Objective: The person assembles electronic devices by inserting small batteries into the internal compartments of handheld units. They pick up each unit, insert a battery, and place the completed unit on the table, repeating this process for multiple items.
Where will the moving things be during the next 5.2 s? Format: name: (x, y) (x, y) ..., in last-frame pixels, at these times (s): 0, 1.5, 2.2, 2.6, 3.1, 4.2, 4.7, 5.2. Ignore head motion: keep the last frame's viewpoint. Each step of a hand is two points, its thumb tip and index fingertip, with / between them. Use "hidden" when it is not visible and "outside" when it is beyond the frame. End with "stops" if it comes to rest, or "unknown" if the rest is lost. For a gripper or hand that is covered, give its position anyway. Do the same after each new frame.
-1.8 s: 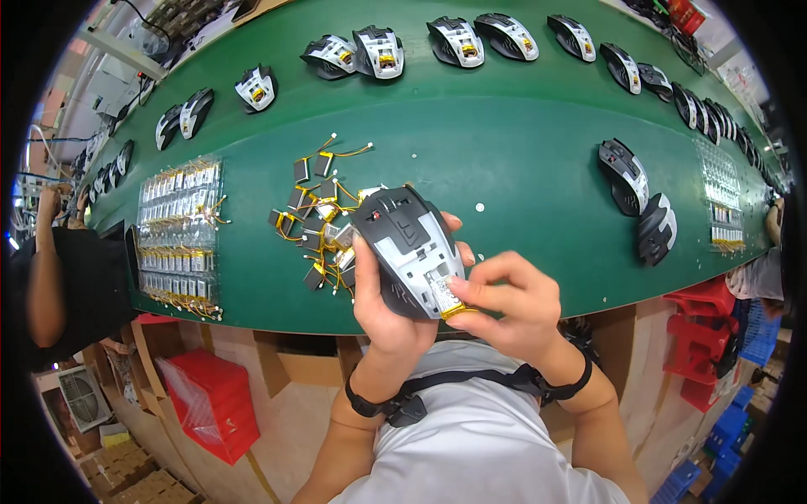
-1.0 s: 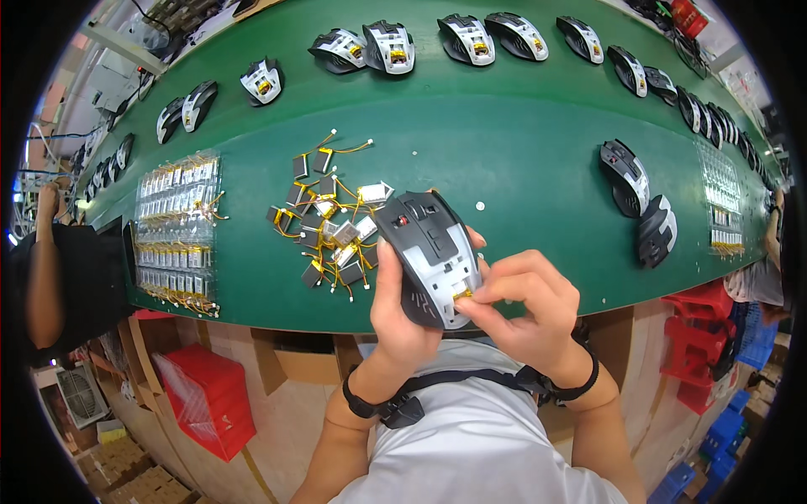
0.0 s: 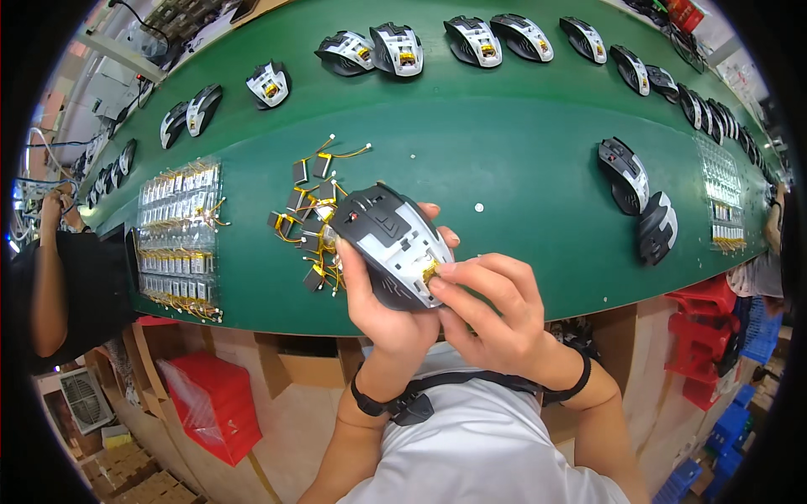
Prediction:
black and silver computer mouse: (392, 247) (320, 73) (343, 61) stops
small silver battery with yellow tape: (431, 272) (329, 81) (348, 68) stops
black and silver computer mouse: (623, 174) (623, 174) (623, 174) (575, 179) (515, 176) (303, 276) (372, 260) (397, 283)
small silver battery with yellow tape: hidden (412, 249) hidden hidden hidden (431, 271) (478, 283) (491, 282)
left hand: (329, 246)/(389, 199) (315, 62)/(293, 70) (594, 169)/(603, 120) (559, 170)/(599, 176) (544, 183)/(508, 124) (264, 284)/(310, 245) (337, 267)/(384, 219) (361, 294)/(411, 246)
right hand: (451, 301)/(439, 282) (521, 276)/(516, 272) (508, 281)/(510, 277) (509, 280)/(506, 272) (478, 282)/(474, 268) (412, 275)/(413, 262) (445, 278)/(439, 274) (455, 274)/(450, 276)

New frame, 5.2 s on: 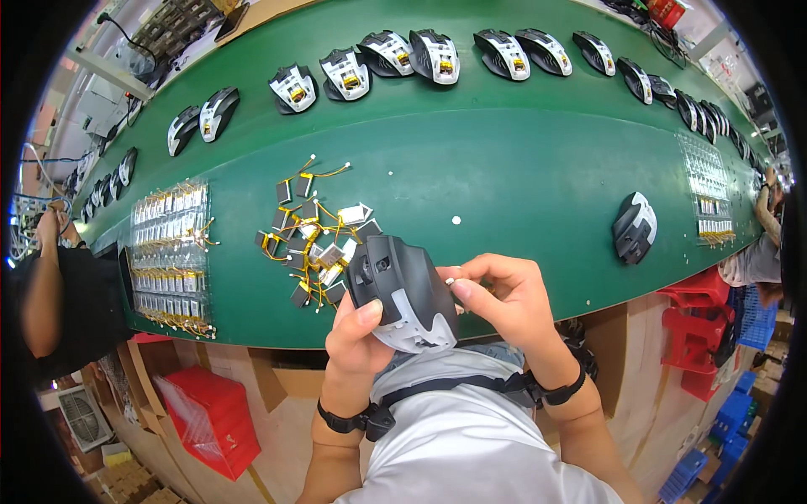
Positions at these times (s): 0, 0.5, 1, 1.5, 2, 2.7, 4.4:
black and silver computer mouse: (401, 294) (375, 268) (386, 274) (394, 286) (408, 277) (459, 310) (437, 330)
small silver battery with yellow tape: (492, 289) (506, 319) (489, 310) (500, 318) (510, 312) (523, 300) hidden
left hand: (367, 307)/(412, 257) (327, 285)/(368, 207) (347, 296)/(361, 209) (352, 317)/(370, 215) (373, 296)/(390, 214) (449, 321)/(494, 279) (402, 317)/(492, 291)
right hand: (456, 283)/(452, 285) (473, 323)/(468, 324) (452, 308)/(450, 304) (468, 320)/(465, 311) (488, 312)/(503, 294) (493, 296)/(489, 241) (511, 303)/(513, 303)

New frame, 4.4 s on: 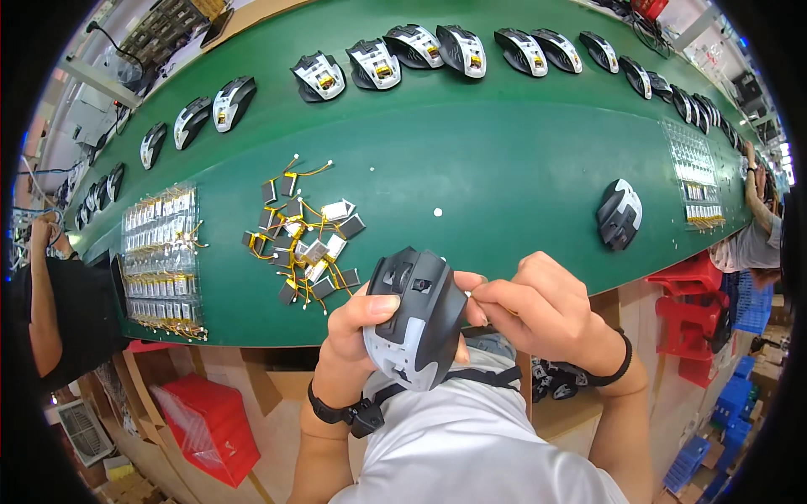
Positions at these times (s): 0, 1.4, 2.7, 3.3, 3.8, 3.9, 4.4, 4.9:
black and silver computer mouse: (414, 318) (387, 260) (361, 283) (345, 261) (363, 246) (369, 250) (368, 253) (390, 266)
small silver battery with yellow tape: hidden hidden hidden (465, 296) (415, 291) (413, 297) (404, 299) (422, 301)
left hand: (378, 305)/(470, 280) (333, 227)/(383, 197) (318, 336)/(326, 200) (289, 280)/(327, 184) (305, 236)/(350, 184) (309, 236)/(359, 187) (312, 231)/(373, 187) (335, 235)/(397, 195)
right hand: (490, 291)/(490, 290) (462, 307)/(443, 288) (421, 317)/(428, 323) (463, 307)/(447, 287) (410, 280)/(414, 261) (405, 286)/(413, 266) (425, 319)/(408, 313) (430, 297)/(442, 279)

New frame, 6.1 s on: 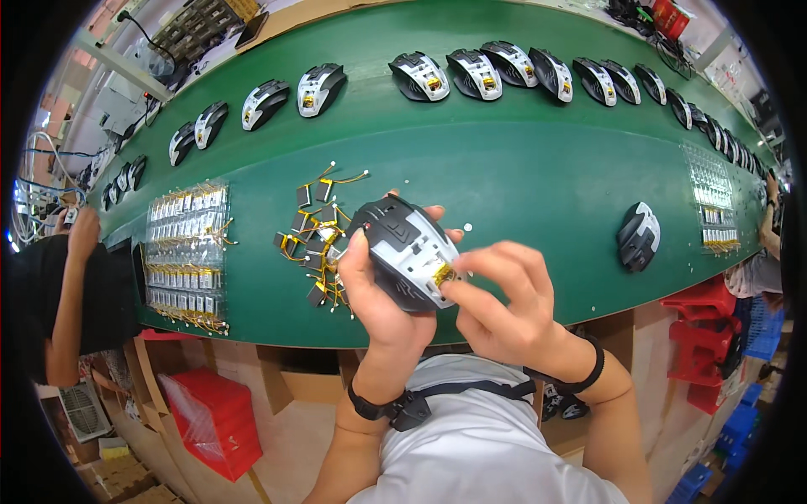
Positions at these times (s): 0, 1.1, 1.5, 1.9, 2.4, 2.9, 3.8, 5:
black and silver computer mouse: (405, 252) (388, 86) stops
small silver battery with yellow tape: (443, 273) (396, 94) (379, 95) stops
black and silver computer mouse: (638, 237) (633, 239) (585, 228) (414, 336) (392, 371) (347, 324) (326, 281) (353, 281)
small silver battery with yellow tape: (324, 190) (324, 190) (324, 190) (324, 190) (324, 190) (441, 201) (464, 262) hidden
left hand: (346, 236)/(398, 194) (380, 64)/(366, 79) (482, 180)/(472, 147) (340, 266)/(452, 263) (379, 411)/(433, 319) (359, 368)/(380, 260) (322, 302)/(347, 224) (320, 256)/(376, 235)
right hand: (469, 297)/(452, 278) (645, 219)/(661, 200) (581, 252)/(594, 204) (463, 360)/(424, 329) (364, 181)/(362, 167) (415, 206)/(401, 194) (429, 264)/(429, 264) (424, 316)/(411, 309)

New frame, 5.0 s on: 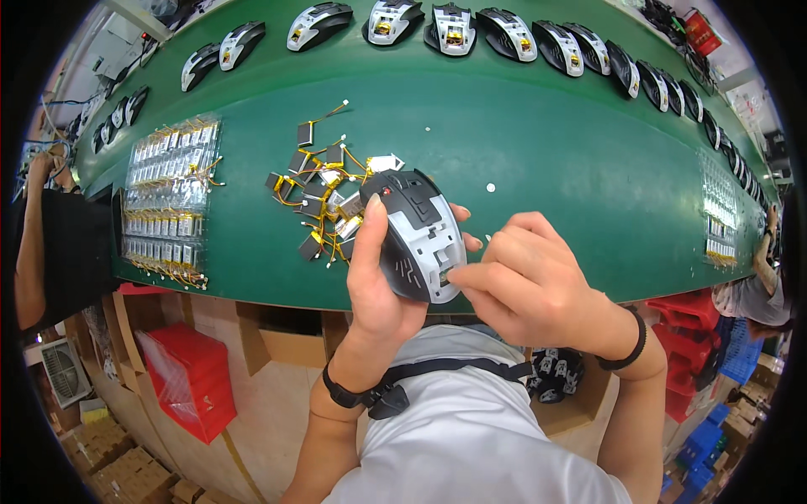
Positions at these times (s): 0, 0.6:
left hand: (360, 201)/(431, 183) (343, 225)/(412, 153)

